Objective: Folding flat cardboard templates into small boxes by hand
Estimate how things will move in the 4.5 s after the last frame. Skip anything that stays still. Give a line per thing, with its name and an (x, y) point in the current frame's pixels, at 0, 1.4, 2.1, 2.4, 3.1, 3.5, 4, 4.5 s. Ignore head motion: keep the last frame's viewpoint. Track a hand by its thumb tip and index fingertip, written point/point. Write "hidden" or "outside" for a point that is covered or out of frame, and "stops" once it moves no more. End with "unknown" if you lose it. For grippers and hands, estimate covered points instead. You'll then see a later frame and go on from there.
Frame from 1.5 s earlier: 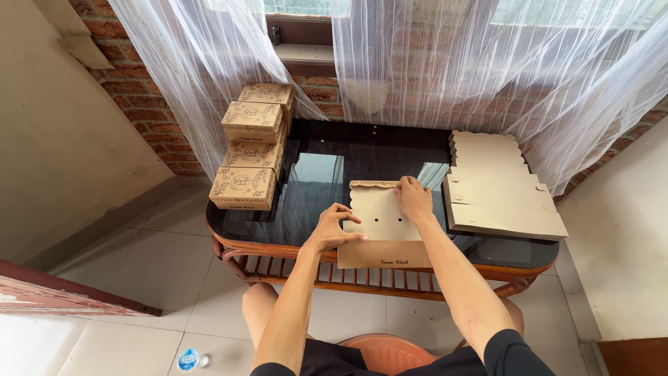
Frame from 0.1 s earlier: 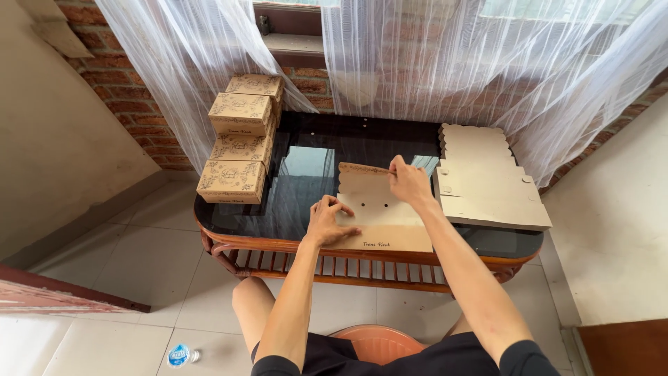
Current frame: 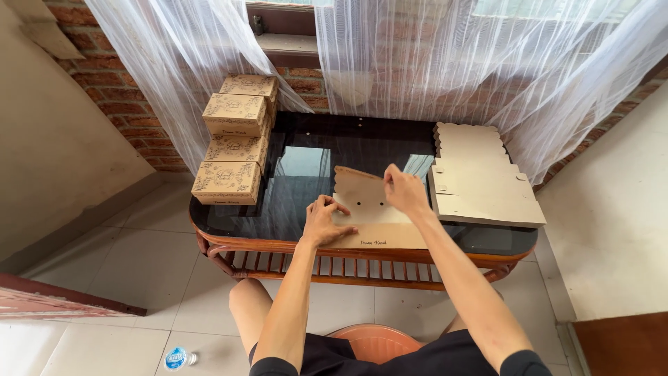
brown cardboard box template: (374, 210) (367, 220) (370, 221) (370, 220) (368, 221) (367, 222) (366, 221) (362, 218)
left hand: (355, 233)/(347, 217) (346, 219)/(342, 212) (381, 223)/(373, 197) (364, 221)/(352, 196) (363, 222)/(354, 201) (363, 222)/(354, 202) (369, 222)/(355, 202) (361, 197)/(351, 212)
right hand: (387, 186)/(388, 182) (388, 211)/(397, 195) (390, 212)/(398, 196) (389, 212)/(397, 195) (388, 212)/(397, 195) (388, 212)/(396, 196) (406, 208)/(403, 207) (411, 209)/(409, 214)

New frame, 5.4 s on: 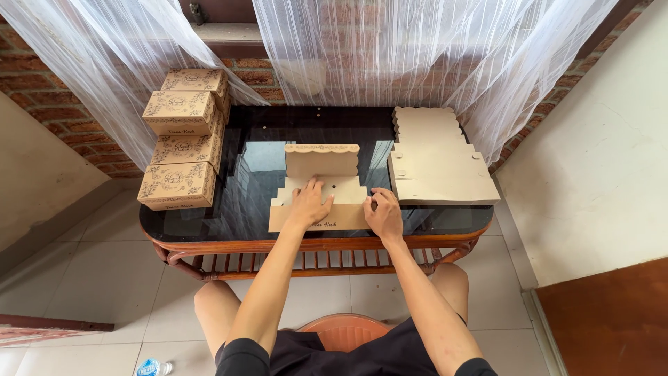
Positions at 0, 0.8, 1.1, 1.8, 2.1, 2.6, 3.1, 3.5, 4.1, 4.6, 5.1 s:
brown cardboard box template: (320, 195) (311, 199) (313, 192) stops
left hand: (333, 196)/(323, 181) (331, 238)/(310, 183) (331, 226)/(317, 182) (333, 205)/(317, 184) (331, 203)/(315, 184) (328, 203)/(315, 185) (327, 204)/(314, 185) (327, 203)/(314, 185) (335, 208)/(314, 185) (336, 209)/(314, 185) (341, 212)/(314, 186)

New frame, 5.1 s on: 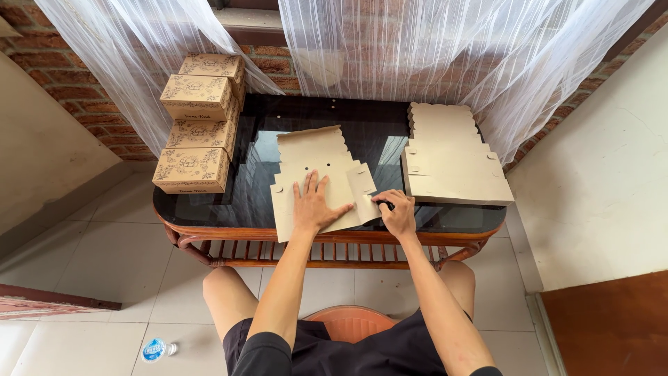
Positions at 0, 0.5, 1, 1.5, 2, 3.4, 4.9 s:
left hand: (354, 206)/(327, 178) (346, 194)/(327, 180) (343, 191)/(327, 179) (338, 207)/(337, 180) (342, 200)/(338, 188) (341, 199)/(335, 185) (352, 214)/(348, 190)
right hand: (383, 205)/(372, 202) (371, 200)/(379, 179) (357, 207)/(355, 194) (354, 211)/(350, 199) (350, 195)/(346, 182) (344, 228)/(353, 207) (364, 187)/(375, 179)

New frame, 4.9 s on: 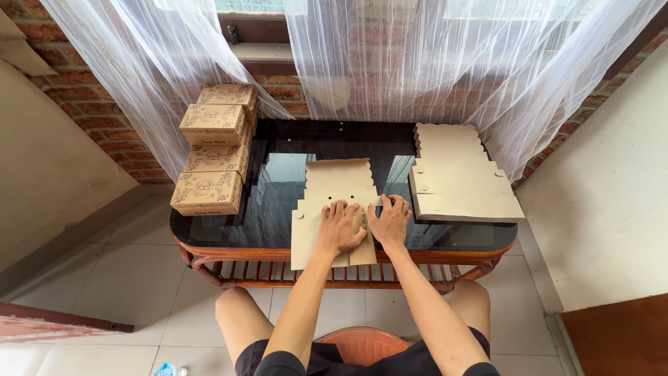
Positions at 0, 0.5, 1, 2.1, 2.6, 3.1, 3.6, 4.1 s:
right hand: (372, 205)/(383, 197) (363, 208)/(369, 186) (362, 207)/(363, 201) (361, 205)/(374, 192) (362, 187)/(370, 181) (361, 184)/(360, 177) (366, 180)/(362, 174) (362, 173)/(358, 162)

